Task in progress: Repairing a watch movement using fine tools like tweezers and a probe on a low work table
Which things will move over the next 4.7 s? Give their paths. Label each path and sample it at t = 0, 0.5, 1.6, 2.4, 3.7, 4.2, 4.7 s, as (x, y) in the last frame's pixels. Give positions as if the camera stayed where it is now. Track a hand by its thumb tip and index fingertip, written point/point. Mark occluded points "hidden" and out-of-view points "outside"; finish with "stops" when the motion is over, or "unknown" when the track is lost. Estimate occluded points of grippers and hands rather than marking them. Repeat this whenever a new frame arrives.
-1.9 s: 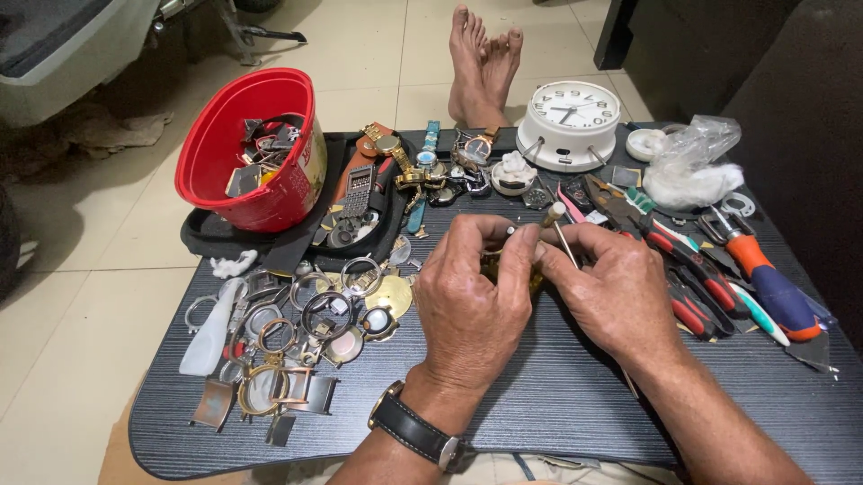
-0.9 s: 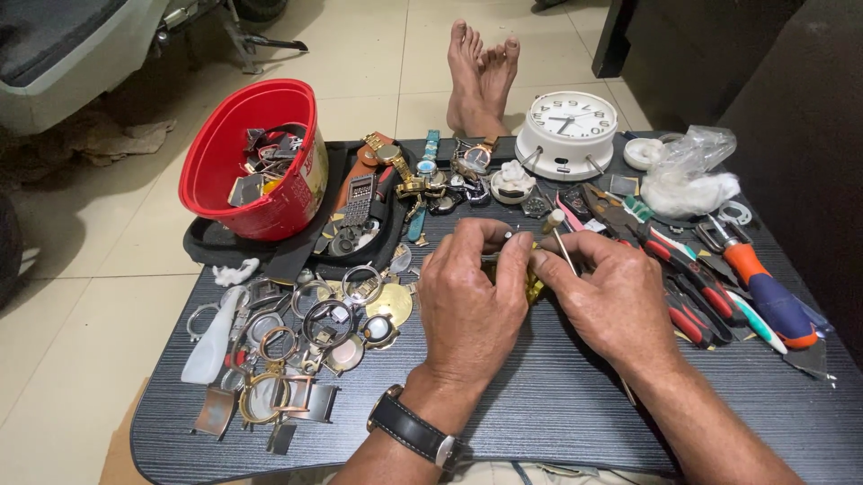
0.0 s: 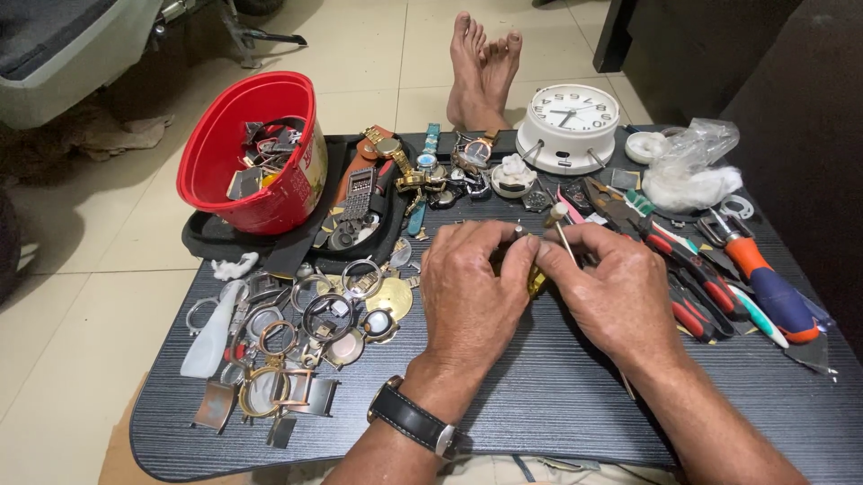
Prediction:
small watchmaker's hammer: (565, 240) (586, 224) (580, 221) (577, 233) stops
thin metal pin punch: (518, 230) (487, 223) (495, 224) (524, 227) (530, 225) (532, 222) (539, 219)
left hand: (529, 243)/(522, 244) (500, 233)/(496, 219) (507, 237)/(507, 220) (537, 234)/(536, 224) (541, 233)/(541, 224) stops
right hand: (538, 254)/(547, 243) (579, 238)/(565, 238) (577, 234)/(564, 239) (559, 261)/(558, 247) stops

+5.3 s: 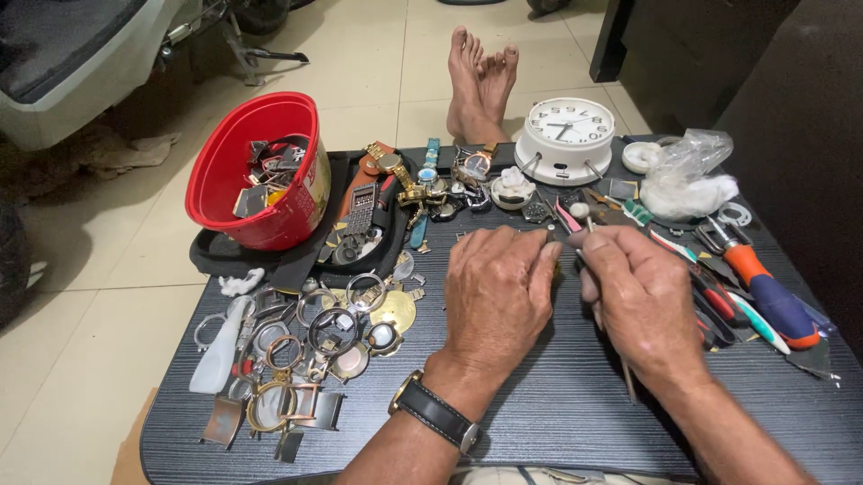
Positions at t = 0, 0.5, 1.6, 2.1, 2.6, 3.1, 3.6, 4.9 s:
small watchmaker's hammer: (588, 226) (596, 211) (579, 234) (572, 243) (568, 247) stops
yellow watch band holder block: (536, 284) (536, 284) (536, 284) (536, 284) (536, 284) (520, 282) stops
thin metal pin punch: (550, 229) (557, 229) (552, 232) (519, 228) (466, 235) (463, 242) (472, 249) (486, 246)
left hand: (552, 245)/(548, 248) (556, 256)/(551, 246) (557, 251)/(549, 248) (526, 237)/(528, 228) (475, 241)/(477, 233) (473, 248)/(480, 247) (487, 253)/(493, 262) (491, 252)/(498, 258)
right hand: (597, 241)/(570, 241) (610, 231)/(607, 220) (564, 257)/(570, 257) (551, 264)/(562, 264) (543, 259)/(558, 268) (532, 272)/(559, 272) stops

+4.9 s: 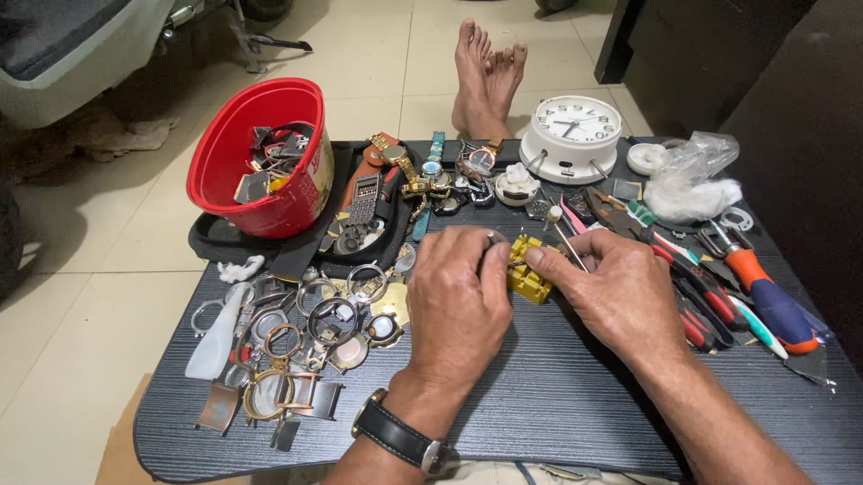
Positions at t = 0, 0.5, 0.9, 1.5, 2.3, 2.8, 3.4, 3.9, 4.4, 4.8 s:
small watchmaker's hammer: (568, 244) (565, 245) (561, 221) (553, 203) (588, 234) (560, 235) (556, 232) (564, 244) stops
thin metal pin punch: (491, 237) (499, 233) (505, 231) (509, 230) (512, 233) (515, 237) (477, 229) (492, 237) stops
left hand: (496, 243)/(502, 249) (506, 242)/(510, 248) (510, 241)/(514, 245) (512, 254)/(513, 244) (512, 257)/(511, 247) (515, 246)/(519, 248) (492, 240)/(492, 230) (502, 248)/(507, 244) stops
right hand: (537, 263)/(562, 264) (539, 263)/(561, 265) (573, 245)/(561, 238) (570, 235)/(564, 217) (566, 250)/(581, 253) (558, 258)/(566, 266) (558, 254)/(564, 268) (549, 261)/(562, 268) stops

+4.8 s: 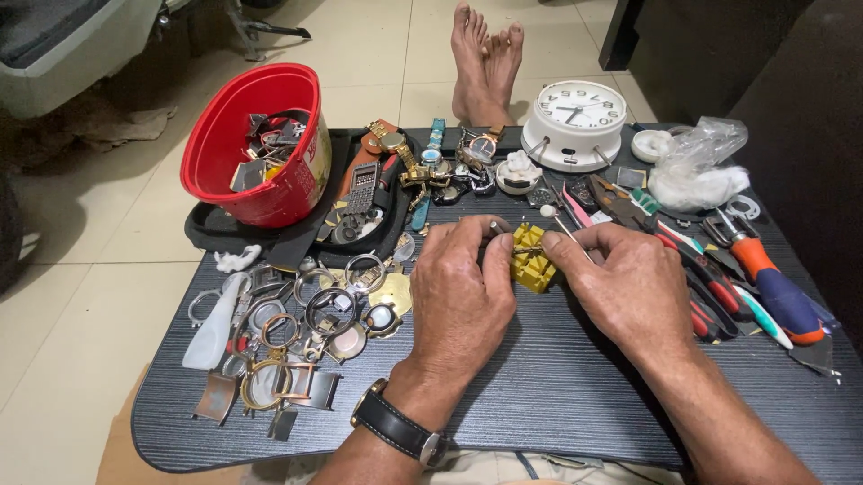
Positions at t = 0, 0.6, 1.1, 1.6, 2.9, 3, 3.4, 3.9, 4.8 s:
small watchmaker's hammer: (565, 230) (566, 229) (566, 229) (569, 231) (566, 234) (558, 221) (574, 199) (571, 194) (561, 216)
thin metal pin punch: (495, 226) (494, 225) (497, 225) (490, 228) (505, 225) (514, 221) (530, 217) (534, 217) (531, 227)
wristwatch with thin metal link band: (518, 251) (518, 249) (521, 249) (515, 252) (533, 251) (535, 250) stops
left hand: (505, 238)/(507, 230) (502, 237)/(506, 231) (506, 236)/(509, 234) (504, 235)/(506, 232) (508, 230)/(516, 228) (516, 232)/(522, 235) (527, 238)/(525, 229) (530, 239)/(528, 231) (527, 247)/(526, 245)
right hand: (551, 249)/(564, 254) (551, 248)/(565, 253) (550, 247)/(564, 254) (530, 245)/(568, 251) (540, 251)/(562, 252) (554, 245)/(557, 250) (594, 225)/(591, 201) (597, 215)/(590, 202) (587, 237)/(583, 228)

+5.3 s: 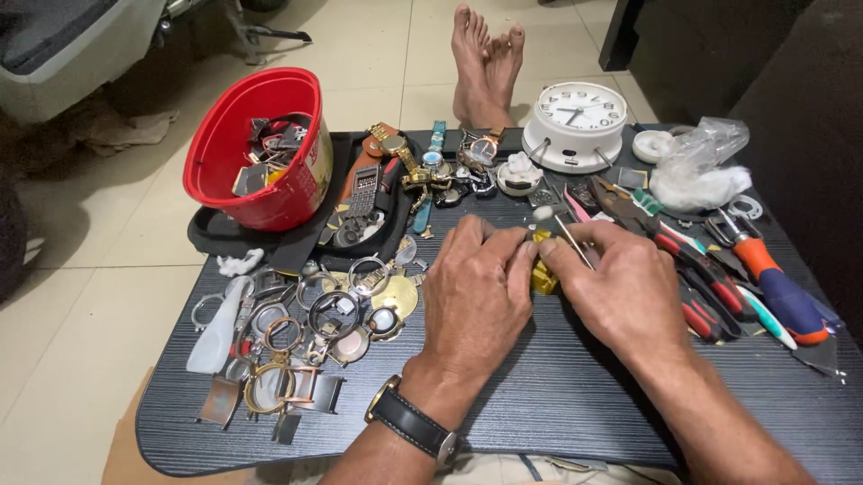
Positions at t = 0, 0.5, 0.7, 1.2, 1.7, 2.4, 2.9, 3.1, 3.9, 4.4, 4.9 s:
thin metal pin punch: (529, 232) (528, 229) hidden hidden hidden (522, 214) (467, 199) (463, 200) (501, 211) stops
left hand: (529, 246)/(527, 243) (531, 243)/(529, 237) (526, 236)/(536, 237) (533, 233)/(528, 243) (541, 231)/(531, 239) (530, 221)/(520, 225) (472, 206)/(488, 208) (467, 206)/(484, 212) (488, 277)/(475, 265) (492, 270)/(481, 246) (492, 260)/(478, 248)

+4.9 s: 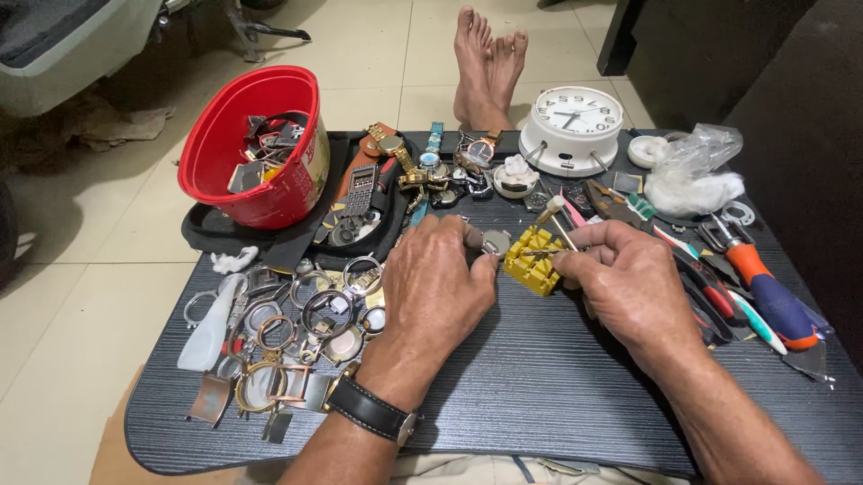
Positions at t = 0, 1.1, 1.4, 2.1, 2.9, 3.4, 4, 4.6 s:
small watchmaker's hammer: (562, 232) (565, 233) (578, 228) (608, 233) (584, 236) (587, 213) (594, 232) (547, 236)
yellow watch band holder block: (534, 260) (535, 257) (538, 257) (543, 260) (543, 260) (543, 260) (529, 265) (527, 281)
wristwatch with thin metal link band: (496, 244) (505, 261) (510, 252) (511, 246) (513, 244) (515, 239) (494, 243) (502, 248)
left hand: (489, 261)/(475, 249) (518, 276)/(497, 263) (517, 266)/(503, 261) (517, 253)/(515, 239) (518, 251)/(517, 237) (519, 251)/(517, 237) (499, 255)/(507, 241) (505, 260)/(512, 246)
right hand: (561, 263)/(564, 248) (533, 265)/(529, 262) (555, 249)/(542, 240) (578, 265)/(577, 249) (565, 264)/(564, 261) (567, 239)/(563, 241) (559, 256)/(564, 253) (528, 261)/(523, 245)

